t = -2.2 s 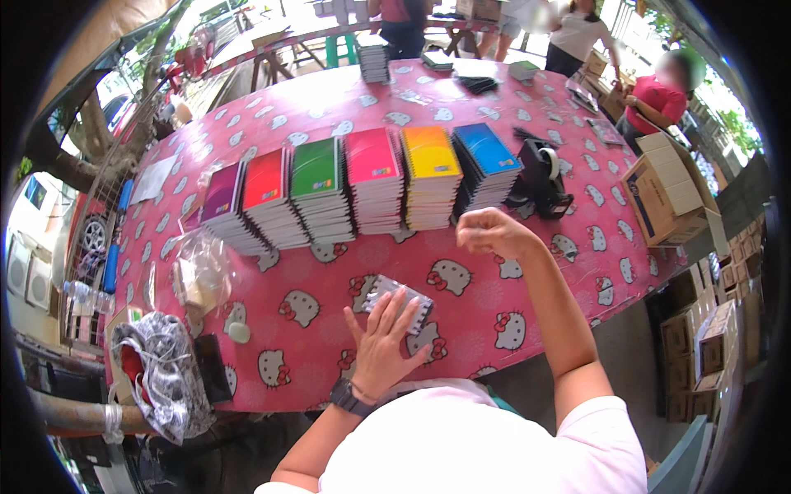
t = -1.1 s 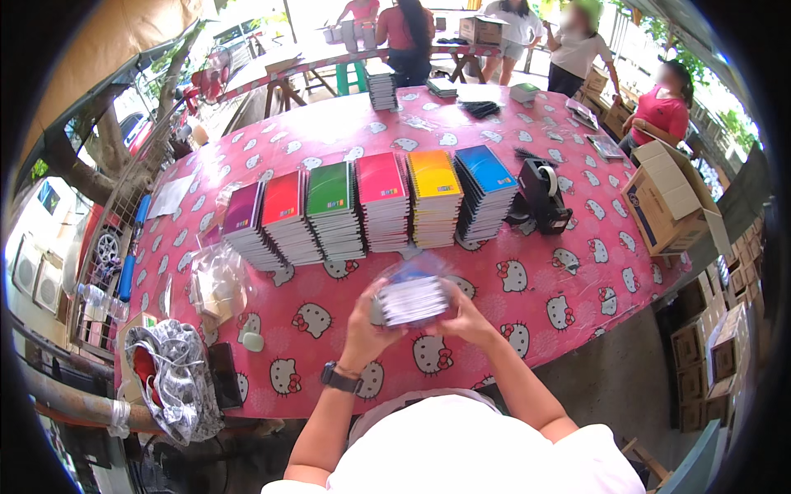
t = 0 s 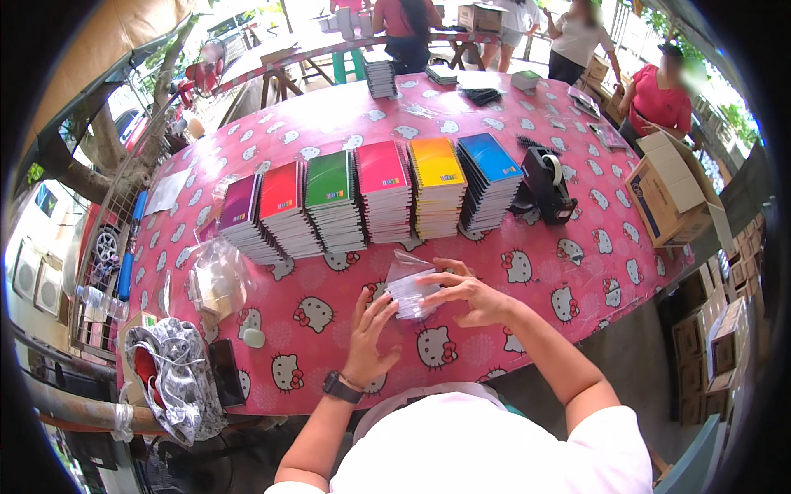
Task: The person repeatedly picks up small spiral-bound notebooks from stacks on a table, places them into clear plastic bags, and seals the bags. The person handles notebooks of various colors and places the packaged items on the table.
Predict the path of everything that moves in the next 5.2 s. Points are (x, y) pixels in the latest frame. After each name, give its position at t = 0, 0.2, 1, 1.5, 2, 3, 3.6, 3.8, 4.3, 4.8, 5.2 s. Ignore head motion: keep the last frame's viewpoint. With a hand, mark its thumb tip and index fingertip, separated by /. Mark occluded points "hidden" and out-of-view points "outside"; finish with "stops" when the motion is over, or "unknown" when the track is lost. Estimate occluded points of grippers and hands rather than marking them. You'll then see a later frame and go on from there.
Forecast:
plastic-wrapped pack of notebooks: (412, 294) (414, 291) (423, 282) (418, 289) (412, 294) (413, 293) (411, 299) (412, 301) (412, 302) (424, 298) (425, 295)
left hand: (397, 345)/(399, 304) (405, 343)/(422, 299) (415, 344)/(427, 304) (415, 350)/(432, 303) (416, 354)/(433, 303) (408, 279)/(403, 270) (418, 316)/(415, 283) (418, 315)/(418, 294) (407, 291)/(384, 254) (435, 347)/(425, 302) (430, 349)/(426, 302)
right hand: (461, 320)/(424, 308) (455, 330)/(420, 318) (574, 193)/(574, 198) (455, 247)/(460, 258) (408, 283)/(424, 287) (417, 265)/(408, 251) (433, 321)/(420, 295) (426, 315)/(421, 298) (418, 292)/(422, 285) (568, 197)/(569, 196) (574, 199)/(575, 204)

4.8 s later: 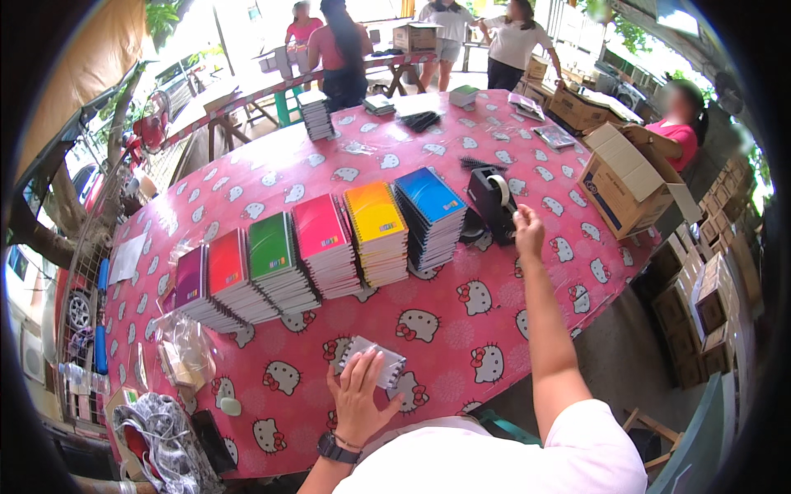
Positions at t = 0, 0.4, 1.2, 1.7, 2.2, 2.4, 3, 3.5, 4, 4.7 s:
plastic-wrapped pack of notebooks: (372, 364) (373, 360) (373, 372) (378, 370) (443, 350) (539, 290) (529, 228) stops
clear plastic wrapper: hidden hidden hidden hidden hidden hidden hidden (173, 367) (153, 348) (368, 366)
left hand: (401, 395)/(382, 356) (398, 397)/(382, 356) (396, 398)/(392, 349) (392, 391)/(389, 343) (403, 330)/(373, 307) (383, 351)/(370, 326) (288, 390)/(282, 380) (212, 377)/(187, 374) (145, 340)/(146, 342) (358, 385)/(332, 360)
right hand: (514, 215)/(516, 212) (523, 213)/(525, 217) (373, 348)/(390, 328) (375, 341)/(388, 343) (458, 345)/(463, 316) (549, 291)/(554, 293) (516, 249)/(519, 246) (311, 385)/(301, 385) (311, 367)/(304, 365) (412, 320)/(412, 309)

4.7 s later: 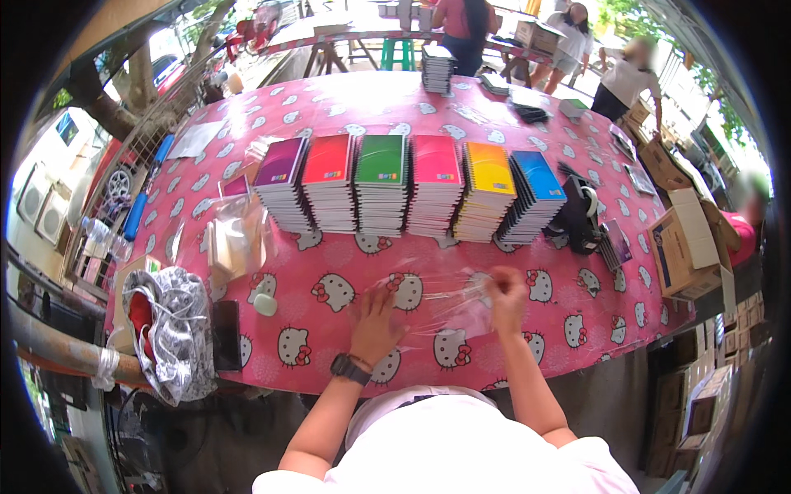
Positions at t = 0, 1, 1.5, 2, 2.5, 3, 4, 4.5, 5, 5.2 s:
clear plastic wrapper: (439, 306) (403, 312) (406, 325) (419, 317) stops
purple spiral notebook: (279, 162) (279, 162) (274, 166) (294, 226) (427, 307) (428, 308) (444, 313) (446, 312) hidden hidden
red spiral notebook: (328, 159) (328, 159) (328, 159) (328, 159) (328, 159) (321, 162) (420, 312) (424, 312) (415, 299) hidden
green spiral notebook: (381, 159) (381, 159) (381, 159) (381, 159) (381, 159) (381, 159) (381, 159) (386, 162) (443, 315) (421, 319)
left hand: (405, 326)/(390, 292) (414, 316)/(412, 289) (429, 337)/(431, 324) (356, 290)/(375, 281) (428, 309)/(422, 298) (423, 309)/(417, 297) (422, 307)/(420, 305) (417, 302)/(419, 301) (391, 281)/(420, 287) (415, 299)/(421, 298)
right hand: (485, 282)/(489, 272) (425, 267)/(422, 242) (278, 190)/(277, 182) (324, 210)/(321, 194) (349, 185)/(352, 173) (338, 184)/(335, 180) (422, 247)/(422, 236) (399, 186)/(390, 149) (458, 294)/(451, 271) (425, 271)/(415, 251)

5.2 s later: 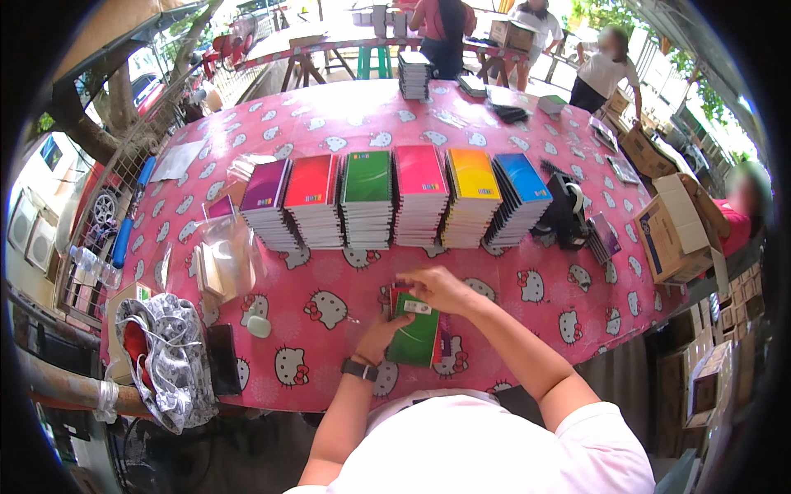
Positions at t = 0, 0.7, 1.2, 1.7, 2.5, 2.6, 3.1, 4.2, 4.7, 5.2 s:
green spiral notebook: (414, 330) (412, 326) (408, 295) (402, 326) hidden hidden hidden hidden hidden hidden
pink spiral notebook: (419, 170) (441, 283) (417, 332) (424, 332) (445, 352) (444, 353) hidden hidden hidden hidden
yellow spiral notebook: (473, 174) (473, 174) (473, 174) (443, 235) (420, 323) (420, 323) (420, 304) hidden hidden hidden
blue spiral notebook: (523, 178) (523, 178) (523, 178) (523, 178) (519, 175) (524, 174) (417, 350) (426, 321) (432, 340) (428, 331)
left hand: (406, 310)/(412, 308) (391, 298)/(413, 301) (411, 317)/(408, 305) (394, 301)/(409, 304) (405, 325)/(411, 321) (405, 325)/(410, 320) (385, 297)/(410, 302) (428, 343)/(403, 294) (428, 357)/(410, 315) (429, 343)/(414, 311)
right hand: (414, 281)/(403, 262) (470, 292)/(478, 275) (489, 193)/(505, 189) (476, 245)/(480, 234) (535, 184)/(552, 183) (536, 184)/(552, 183) (442, 319)/(432, 306) (428, 347)/(439, 294) (430, 359)/(437, 307) (473, 329)/(480, 295)

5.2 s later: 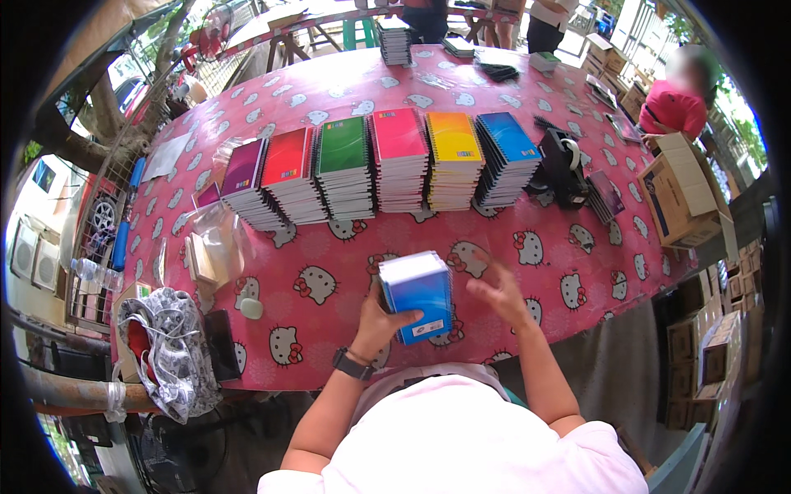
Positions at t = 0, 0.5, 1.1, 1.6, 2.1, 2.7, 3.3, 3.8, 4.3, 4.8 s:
clear plastic wrapper: (433, 309) (461, 300) (416, 295) (426, 280) (430, 283) (421, 283) (429, 278) (431, 279) stops
blue spiral notebook: (419, 300) (413, 299) (410, 295) (424, 273) (427, 276) stops
left hand: (420, 313)/(404, 280) (403, 301)/(385, 287) (414, 309)/(385, 285) (399, 275)/(395, 262) (406, 275)/(402, 269) (357, 278)/(346, 269) (426, 296)/(401, 259) (411, 288)/(403, 256) (430, 295)/(428, 258) unknown
right hand: (467, 297)/(474, 260) (486, 293)/(490, 288) (428, 328)/(423, 301) (435, 274)/(440, 240) (433, 277)/(437, 244) (431, 276)/(436, 242) (417, 261)/(427, 262) (438, 294)/(427, 263) (430, 309)/(431, 242) (474, 247)/(481, 206)

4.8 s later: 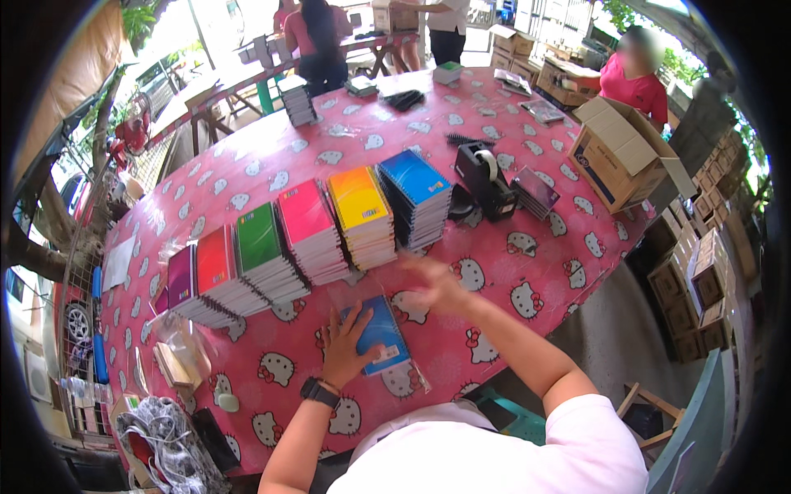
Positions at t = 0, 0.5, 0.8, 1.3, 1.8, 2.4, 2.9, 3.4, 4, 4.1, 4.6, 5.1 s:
clear plastic wrapper: (385, 341) (383, 339) (382, 338) (386, 340) (386, 351) (358, 335) stops
blue spiral notebook: (380, 334) (379, 334) (378, 334) (381, 334) (376, 333) (358, 340) stops
right hand: (412, 294)/(408, 253) (510, 177)/(516, 170) (512, 212)/(518, 208) (376, 330)/(386, 305) (418, 353)/(398, 311) (379, 374)/(373, 305) (405, 365)/(372, 351) (405, 375)/(359, 371) (416, 372)/(369, 369) (414, 375)/(365, 372) (373, 303)/(364, 290) (505, 174)/(510, 179)

